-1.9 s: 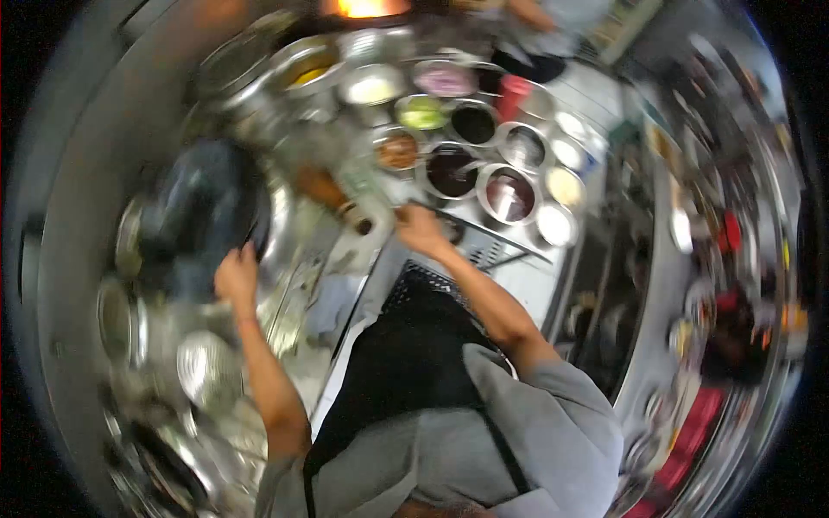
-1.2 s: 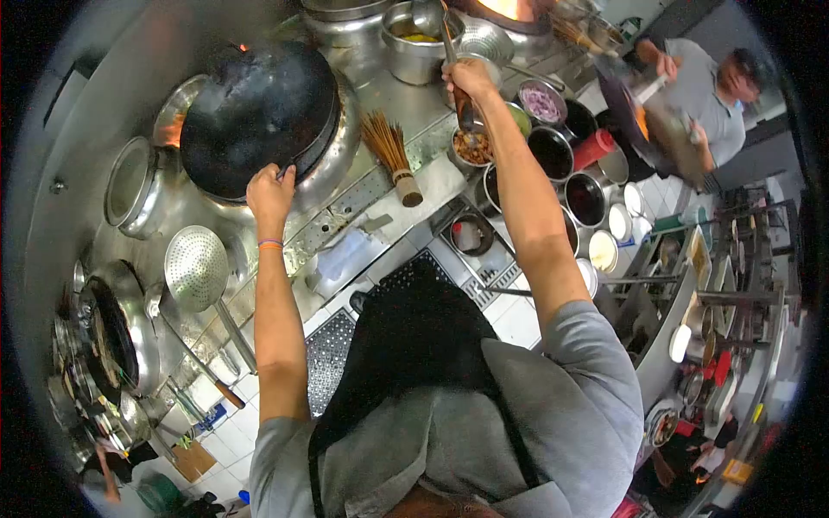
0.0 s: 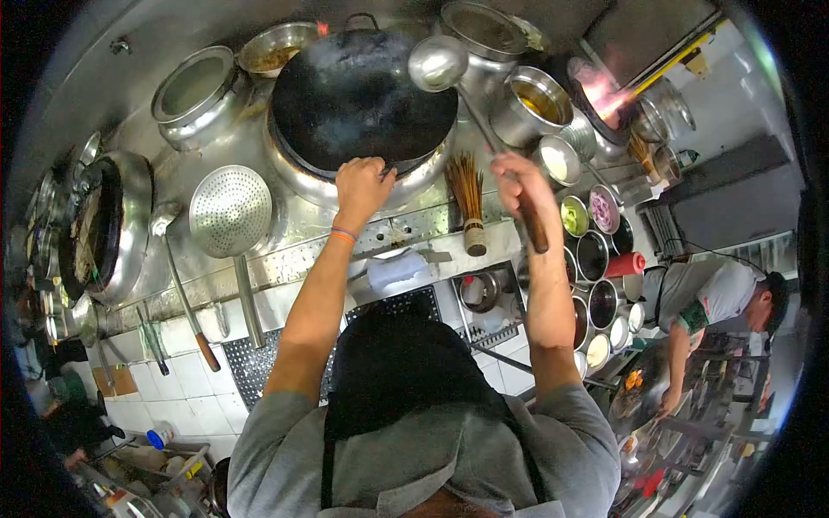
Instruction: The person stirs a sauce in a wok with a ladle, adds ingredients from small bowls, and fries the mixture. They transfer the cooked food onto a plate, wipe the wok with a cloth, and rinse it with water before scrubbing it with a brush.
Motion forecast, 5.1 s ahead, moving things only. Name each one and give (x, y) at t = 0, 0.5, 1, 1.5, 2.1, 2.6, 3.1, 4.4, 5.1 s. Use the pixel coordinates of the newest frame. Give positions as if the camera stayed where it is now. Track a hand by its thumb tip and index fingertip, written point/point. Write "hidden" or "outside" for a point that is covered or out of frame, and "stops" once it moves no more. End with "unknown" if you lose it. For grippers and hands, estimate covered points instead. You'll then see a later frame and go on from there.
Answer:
long steel ladle with wooden handle: (482, 127) (549, 128) (555, 126) (418, 137) (484, 240) (482, 239) (482, 239) (482, 239) (493, 234)
small steel bowl: hidden hidden hidden hidden outside outside outside (328, 245) (265, 204)
left hand: (395, 172)/(378, 179) (393, 172)/(378, 179) (394, 174)/(379, 179) (387, 183)/(377, 182) (382, 189)/(373, 168) (528, 410)/(530, 406) unknown
right hand: (500, 156)/(493, 160) (537, 143)/(536, 146) (551, 148)/(552, 155) (437, 201)/(444, 176) (493, 284)/(505, 275) outside outside (437, 300)/(444, 282) (509, 293)/(485, 282)

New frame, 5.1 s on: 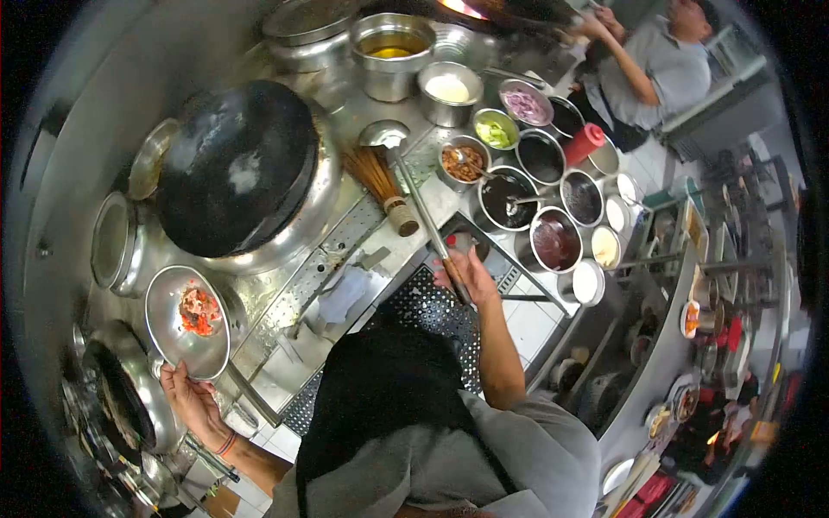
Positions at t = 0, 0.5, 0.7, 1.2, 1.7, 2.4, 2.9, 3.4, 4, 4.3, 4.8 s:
long steel ladle with wooden handle: (418, 201) (541, 242) (598, 280) (598, 279) (574, 233) (295, 177) (322, 165) (312, 158) (321, 147) (212, 305) outside
small steel bowl: (187, 322) (240, 313) (274, 326) (280, 383) (200, 258) (208, 171) (187, 163) (160, 193) outside outside (565, 509)
left hand: (175, 363)/(174, 364) (219, 351)/(216, 352) (245, 362)/(241, 365) (259, 420)/(255, 423) (179, 286)/(181, 283) (204, 193)/(204, 185) (189, 186)/(187, 177) (177, 208)/(171, 213) (318, 513)/(316, 511) outside outside/(535, 511)
right hand: (470, 248)/(441, 250) (520, 313)/(517, 306) (579, 312)/(587, 292) (586, 296)/(580, 293) (596, 282)/(579, 263) (323, 232)/(317, 199) (372, 220)/(356, 184) (353, 198)/(336, 170) (351, 193)/(352, 168) (277, 372)/(263, 348) outside

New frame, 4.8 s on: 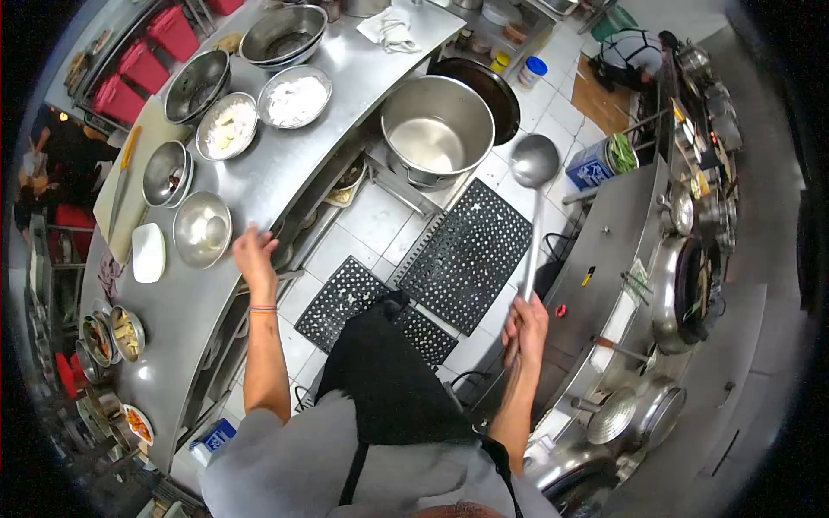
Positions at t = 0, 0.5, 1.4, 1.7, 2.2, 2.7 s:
black wok: (583, 499) (583, 499) (583, 499) (583, 499) (583, 499) (567, 507)
long steel ladle with wooden handle: (534, 246) (440, 151) (569, 299) (595, 471) outside outside
left hand: (250, 225)/(254, 229) (306, 188)/(293, 161) (297, 182)/(287, 156) (369, 184)/(365, 161) (532, 489)/(535, 496) outside/(544, 517)
right hand: (520, 297)/(516, 291) (439, 166)/(438, 173) (559, 338)/(552, 332) (565, 490)/(558, 491) outside outside

